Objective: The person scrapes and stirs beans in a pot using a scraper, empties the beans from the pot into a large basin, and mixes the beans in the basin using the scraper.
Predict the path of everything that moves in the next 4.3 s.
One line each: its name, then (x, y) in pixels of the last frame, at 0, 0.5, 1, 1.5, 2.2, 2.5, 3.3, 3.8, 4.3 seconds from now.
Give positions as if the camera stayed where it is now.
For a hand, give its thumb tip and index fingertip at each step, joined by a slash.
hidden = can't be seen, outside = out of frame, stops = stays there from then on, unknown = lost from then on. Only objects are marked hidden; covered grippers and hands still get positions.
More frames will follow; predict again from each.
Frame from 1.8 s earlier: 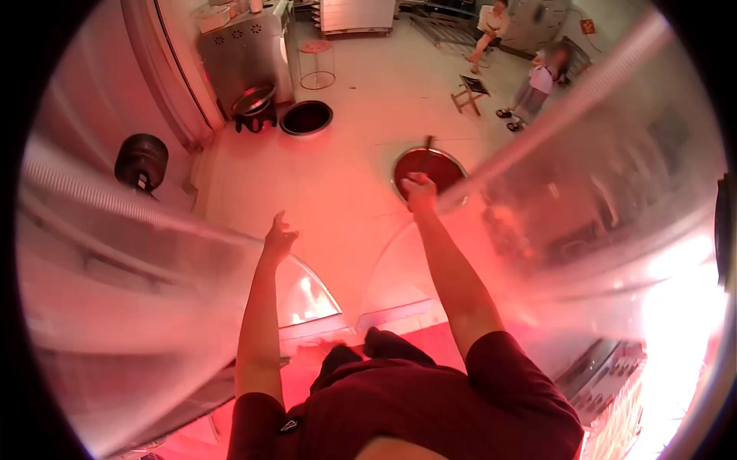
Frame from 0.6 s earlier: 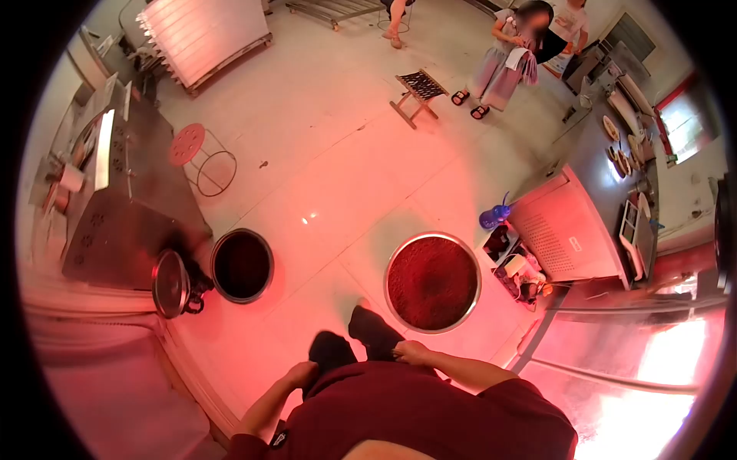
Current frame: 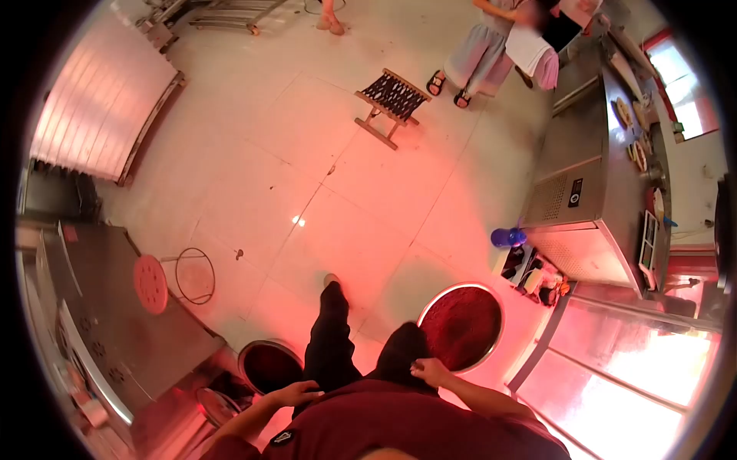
metal scraper with wooden handle: hidden (390, 231) (406, 121) (404, 181) (377, 306) (401, 291) (414, 287) (425, 300) (431, 292)
wooden folding stool with black woven seat: (390, 102) (390, 102) (390, 102) (395, 142) (398, 233) (386, 246) (338, 260) stops
dark metal pot: (272, 367) (272, 367) (272, 367) (272, 367) (272, 367) (272, 367) (272, 367) (272, 367) (265, 339)
left hand: (322, 396)/(320, 394) (278, 254)/(278, 255) (231, 160)/(229, 165) (275, 104)/(275, 108) (386, 193)/(393, 189) (398, 239)/(411, 238) (394, 279)/(391, 282) (410, 296)/(409, 296) (415, 291)/(411, 287)
right hand: (412, 372)/(415, 370) (398, 253)/(396, 257) (397, 115)/(398, 117) (393, 170)/(393, 173) (365, 299)/(366, 299) (393, 289)/(398, 291) (410, 282)/(404, 279) (335, 379)/(342, 375) (275, 320)/(279, 311)

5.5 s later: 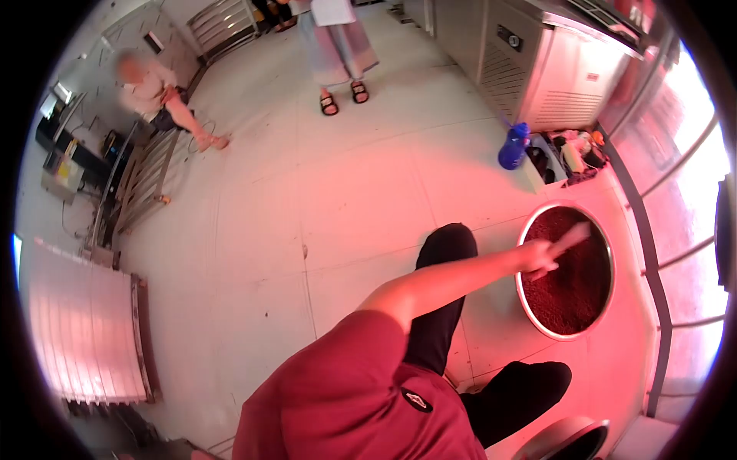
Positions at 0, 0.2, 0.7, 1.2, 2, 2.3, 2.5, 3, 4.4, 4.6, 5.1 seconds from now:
metal scraper with wooden handle: (637, 220) (646, 201) (486, 179) (399, 189) (420, 258) (463, 252) (473, 257) (486, 278) (448, 214) (443, 236) (420, 252)
dark metal pot: (587, 433) (618, 412) (578, 233) (459, 220) (454, 247) (457, 231) (457, 231) (454, 246) (458, 217) (457, 220) (454, 242)

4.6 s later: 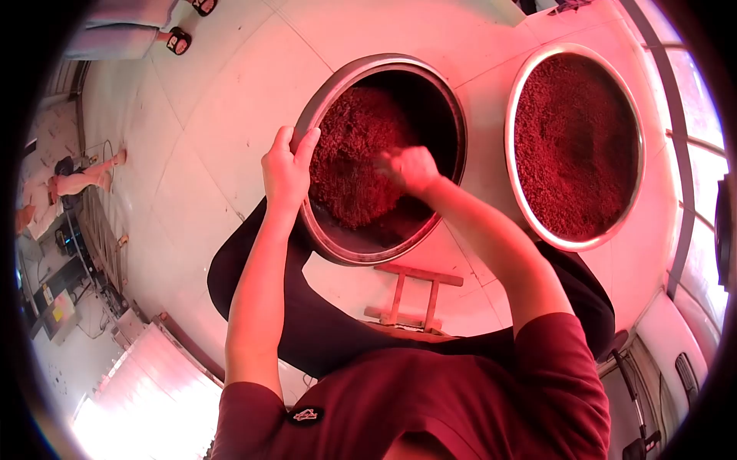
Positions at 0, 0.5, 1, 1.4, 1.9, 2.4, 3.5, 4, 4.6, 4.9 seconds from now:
metal scraper with wooden handle: (374, 163) (345, 216) (343, 194) (371, 196) (355, 161) (374, 213) (386, 138) (365, 216) (390, 215) (352, 162)
dark metal pot: (379, 159) (389, 193) (392, 187) (394, 189) (394, 187) (393, 190) (396, 188) (389, 173) stops
left hand: (314, 129)/(294, 146) (319, 174)/(306, 190) (319, 184)/(313, 199) (327, 194)/(317, 205) (338, 197)/(321, 202) (331, 197)/(317, 204) (322, 192)/(316, 201) (299, 172)/(305, 187) (314, 173)/(310, 184) (316, 169)/(312, 184)
right hand: (383, 166)/(389, 162) (351, 233)/(355, 207) (346, 200)/(353, 179) (374, 214)/(377, 198) (359, 180)/(369, 162) (377, 229)/(383, 213) (382, 165)/(392, 151) (376, 227)/(368, 204) (401, 228)/(396, 205) (362, 181)/(365, 159)

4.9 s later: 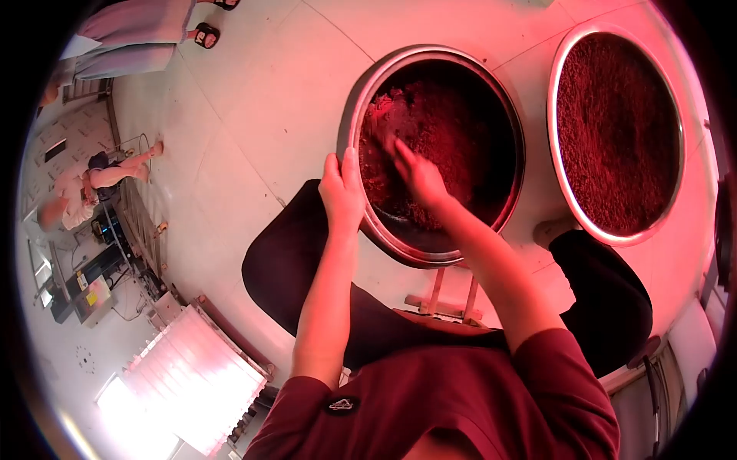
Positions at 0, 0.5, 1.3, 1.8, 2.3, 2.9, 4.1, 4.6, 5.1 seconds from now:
metal scraper with wooden handle: (390, 145) (438, 190) (439, 192) (403, 187) (382, 171) (426, 217) (412, 173) (400, 141) (417, 105)
left hand: (350, 151)/(347, 167) (338, 147)/(341, 166) (335, 147)/(347, 161) (339, 148)/(350, 164) (347, 148)/(350, 166) (358, 153)/(356, 171) (357, 149)/(351, 170) stops
right hand: (401, 165)/(403, 142) (450, 204)/(453, 188) (445, 204)/(444, 188) (414, 199)/(419, 191) (385, 182)/(394, 175) (439, 225)/(441, 221) (430, 188)/(435, 185) (428, 152)/(430, 151) (438, 128)/(441, 130)

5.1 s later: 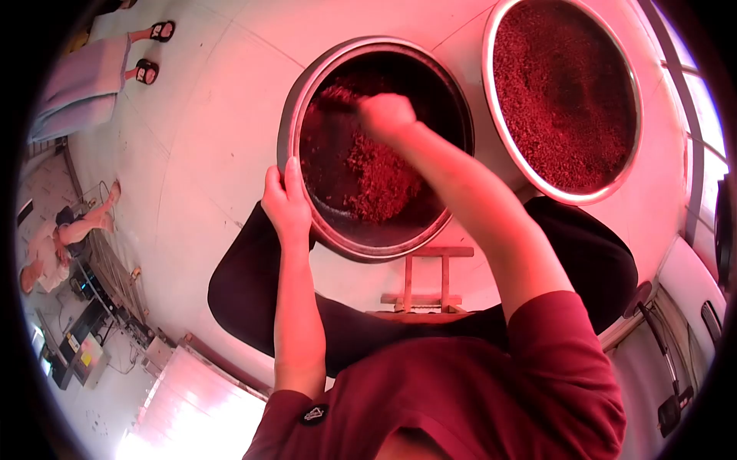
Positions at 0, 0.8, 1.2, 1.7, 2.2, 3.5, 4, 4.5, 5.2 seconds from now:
metal scraper with wooden handle: (348, 105) (383, 184) (383, 196) (415, 210) (420, 200) (392, 180) (359, 158) (389, 191) (380, 185)
dark metal pot: (375, 148) (374, 167) (380, 217) (398, 205) (404, 201) (375, 174) stops
left hand: (290, 159)/(292, 182) (280, 177)/(295, 189) (354, 248)/(359, 257) (317, 182)/(309, 188) (324, 199)/(319, 199) (321, 216)/(303, 214) stops
right hand: (372, 123)/(376, 125) (391, 199)/(398, 203) (388, 205)/(397, 203) (419, 216)/(424, 230) (414, 217)/(422, 211) (397, 185)/(396, 177) (361, 152)/(362, 141) (398, 192)/(397, 175) (393, 194)/(391, 183)

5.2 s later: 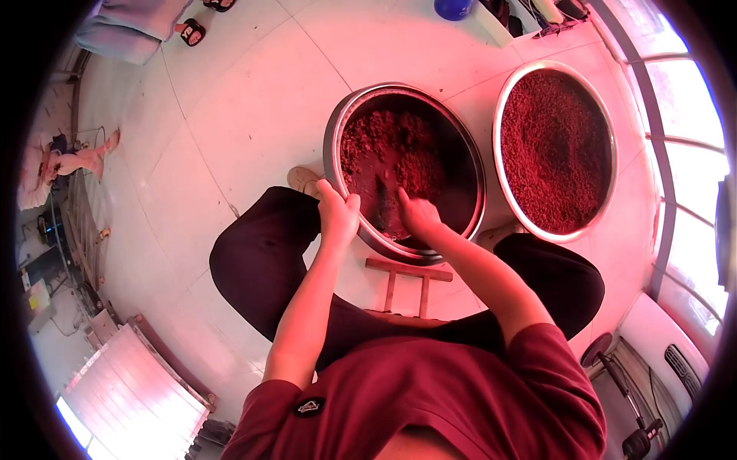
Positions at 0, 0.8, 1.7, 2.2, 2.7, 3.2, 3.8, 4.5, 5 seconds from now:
metal scraper with wooden handle: (393, 192) (413, 157) (435, 182) (418, 207) (438, 170) (429, 201) (413, 198) (380, 142) (375, 144)
left hand: (350, 194)/(333, 190) (349, 191)/(331, 187) (348, 187)/(329, 183) (347, 188)/(329, 182) (346, 187)/(328, 185) (348, 186)/(330, 184) (347, 174)/(328, 176) (349, 167)/(333, 172) (352, 169)/(335, 170)
right hand: (403, 202)/(402, 193) (415, 155)/(418, 165) (438, 189)/(440, 194) (427, 221)/(432, 220) (439, 178)/(443, 184) (436, 204)/(437, 210) (413, 208)/(417, 200) (384, 152)/(389, 161) (386, 158)/(393, 158)

